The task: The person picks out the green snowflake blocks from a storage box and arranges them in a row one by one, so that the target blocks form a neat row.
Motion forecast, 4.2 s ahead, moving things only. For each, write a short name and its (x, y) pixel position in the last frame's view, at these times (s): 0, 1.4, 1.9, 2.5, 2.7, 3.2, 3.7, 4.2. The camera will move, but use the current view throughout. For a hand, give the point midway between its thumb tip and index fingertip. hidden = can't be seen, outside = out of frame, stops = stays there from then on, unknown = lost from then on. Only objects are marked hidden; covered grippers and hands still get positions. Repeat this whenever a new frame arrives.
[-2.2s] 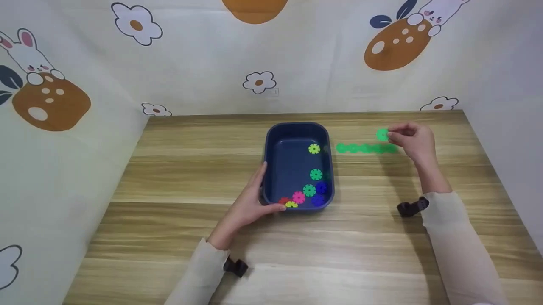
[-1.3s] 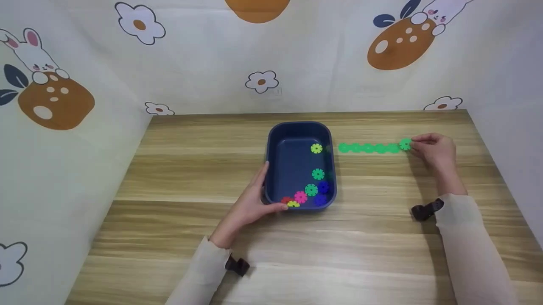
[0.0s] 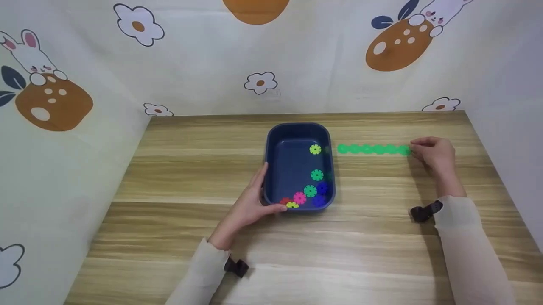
green snowflake block: (311, 191) (311, 191) (311, 191) (311, 191) (311, 191) (307, 192) (295, 193) (291, 193)
right hand: (407, 147) (366, 138) (340, 147) (308, 168) (300, 180) (304, 186) (294, 197) (288, 192)

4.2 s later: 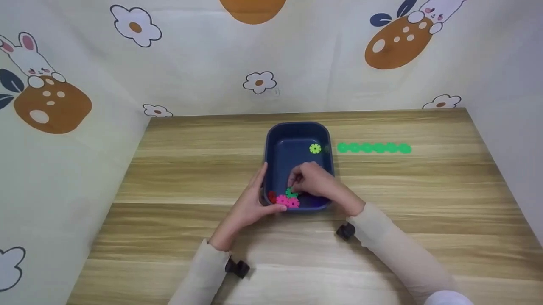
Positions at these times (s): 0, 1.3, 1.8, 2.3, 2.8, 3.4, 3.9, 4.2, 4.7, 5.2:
green snowflake block: (291, 193) (306, 156) (336, 139) (370, 130) (398, 131) (415, 138) (419, 143) (419, 146) (418, 148) (415, 149)
right hand: (288, 192) (307, 154) (337, 137) (371, 129) (399, 131) (418, 140) (421, 144) (420, 148) stops

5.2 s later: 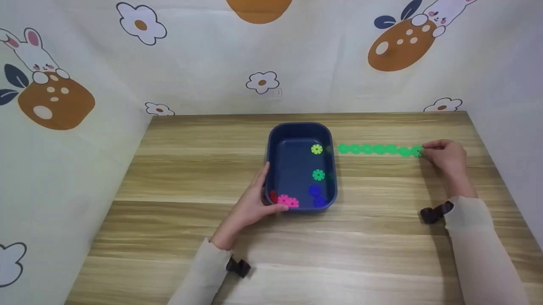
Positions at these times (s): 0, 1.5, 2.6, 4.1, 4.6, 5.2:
green snowflake block: (318, 175) (318, 175) (318, 175) (299, 184) (291, 184) (289, 178)
right hand: (419, 151) (418, 152) (358, 135) (296, 186) (288, 186) (287, 177)

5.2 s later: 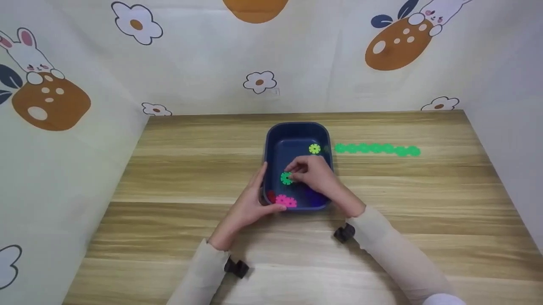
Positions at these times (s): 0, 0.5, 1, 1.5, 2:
green snowflake block: (287, 178) (312, 152) (376, 132) (419, 139) (430, 150)
right hand: (285, 177) (312, 151) (378, 131) (421, 138) (428, 149)

